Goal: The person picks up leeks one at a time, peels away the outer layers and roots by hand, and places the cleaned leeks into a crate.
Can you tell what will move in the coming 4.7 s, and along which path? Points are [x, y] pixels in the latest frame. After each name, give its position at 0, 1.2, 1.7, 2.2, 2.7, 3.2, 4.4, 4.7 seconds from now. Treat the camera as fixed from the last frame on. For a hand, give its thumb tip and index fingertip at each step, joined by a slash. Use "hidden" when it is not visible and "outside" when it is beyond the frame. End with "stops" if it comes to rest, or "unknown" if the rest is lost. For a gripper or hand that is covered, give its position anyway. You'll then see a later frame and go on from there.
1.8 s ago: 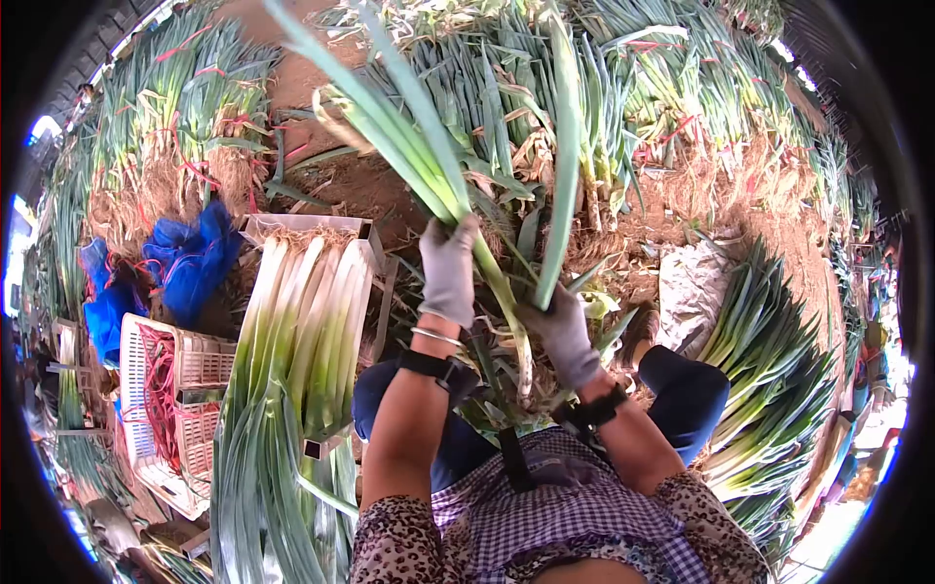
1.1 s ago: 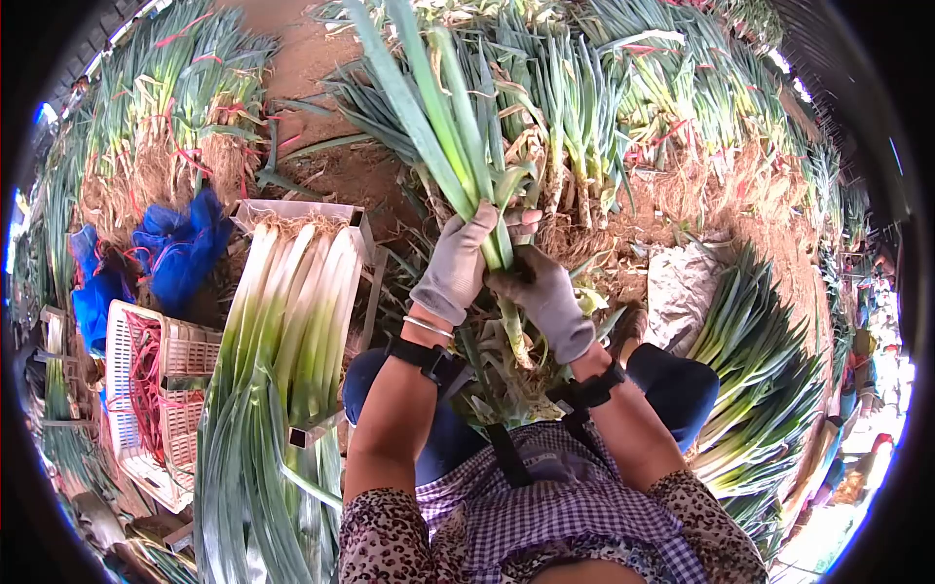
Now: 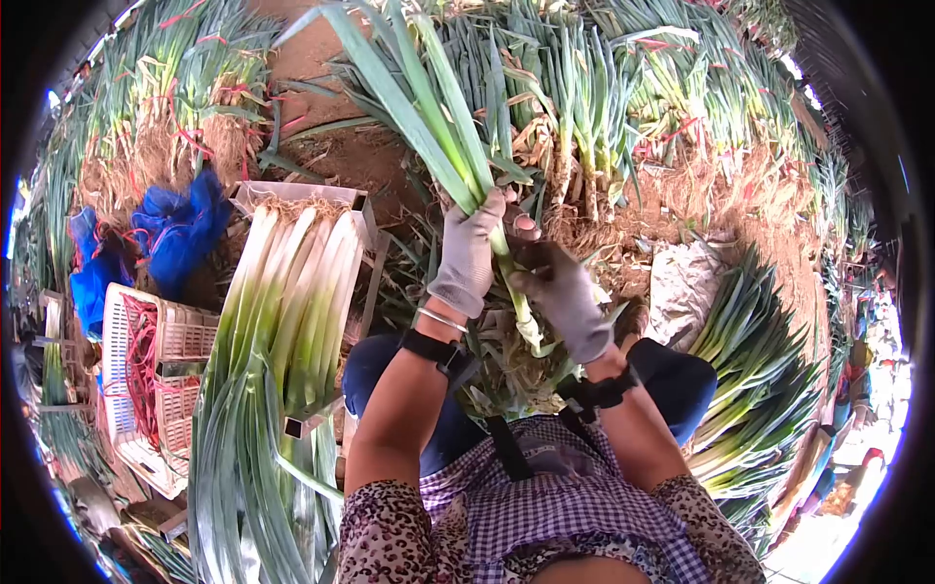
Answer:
slender leek with green leaves: [485, 212] [430, 194] [481, 216] [476, 206] [446, 205] [524, 246] [690, 279] [834, 431]
left hand: [490, 193]/[505, 197] [448, 169]/[448, 187] [511, 214]/[509, 229] [499, 201]/[499, 215] [477, 206]/[478, 218] [526, 233]/[531, 246] [692, 261]/[694, 269] [790, 419]/[794, 396]
right hand: [514, 275]/[523, 256] [554, 359]/[559, 328] [536, 313]/[549, 320] [584, 371]/[599, 335] [582, 402]/[580, 370] [567, 400]/[567, 381] [683, 337]/[693, 306] [788, 495]/[792, 486]

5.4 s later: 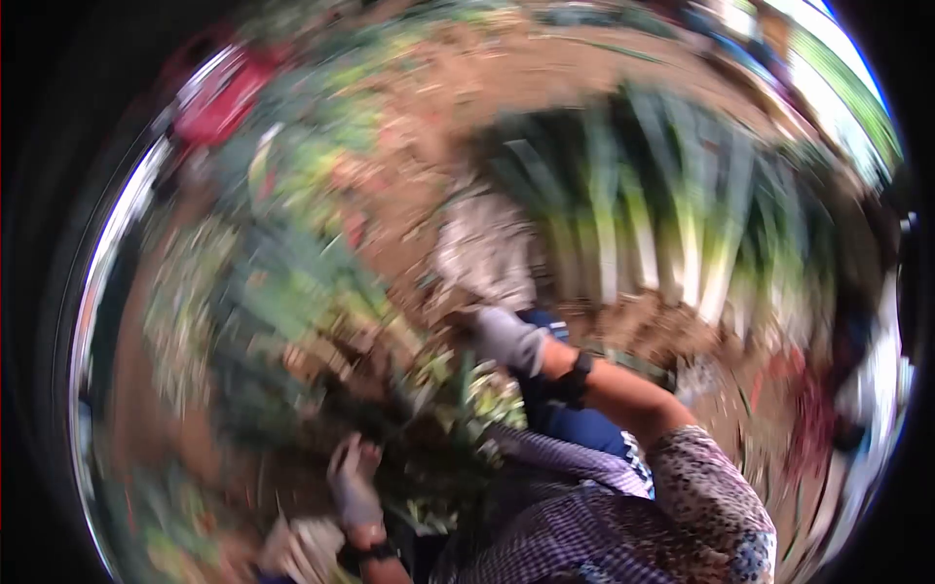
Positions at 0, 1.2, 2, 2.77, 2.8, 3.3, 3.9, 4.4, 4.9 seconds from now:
thick leek with bushy roots: hidden [300, 389] [293, 494] [283, 501] [282, 500] [279, 494] [280, 502] [277, 508] [287, 494]
left hand: [353, 442]/[357, 438] [296, 469]/[303, 464] [272, 501]/[276, 494] [273, 498]/[275, 494] [272, 497]/[274, 493] [265, 499]/[262, 492] [266, 506]/[265, 504] [256, 514]/[255, 510] [293, 476]/[298, 477]
right hand: [453, 343]/[445, 323] [356, 435]/[358, 429] [292, 488]/[296, 482] [397, 431]/[397, 417] [376, 435]/[374, 423] [303, 497]/[305, 493] [379, 449]/[362, 435] [370, 489]/[367, 478] [332, 499]/[338, 494]

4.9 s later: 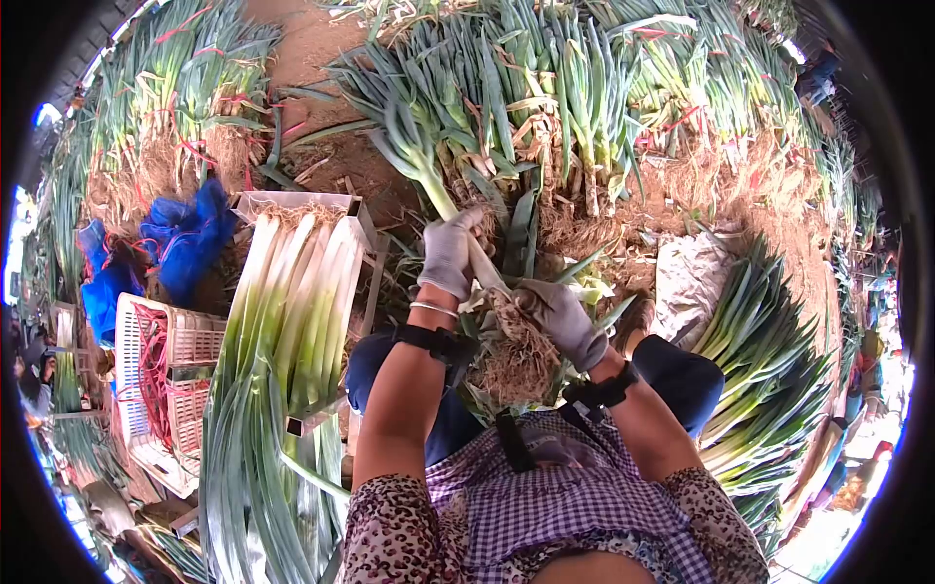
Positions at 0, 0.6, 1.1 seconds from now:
thick leek with bushy roots: [446, 212] [406, 191] [431, 210]
left hand: [478, 209]/[478, 216] [428, 172]/[434, 184] [447, 189]/[453, 200]
right hand: [518, 297]/[518, 296] [558, 382]/[564, 347] [580, 322]/[568, 324]

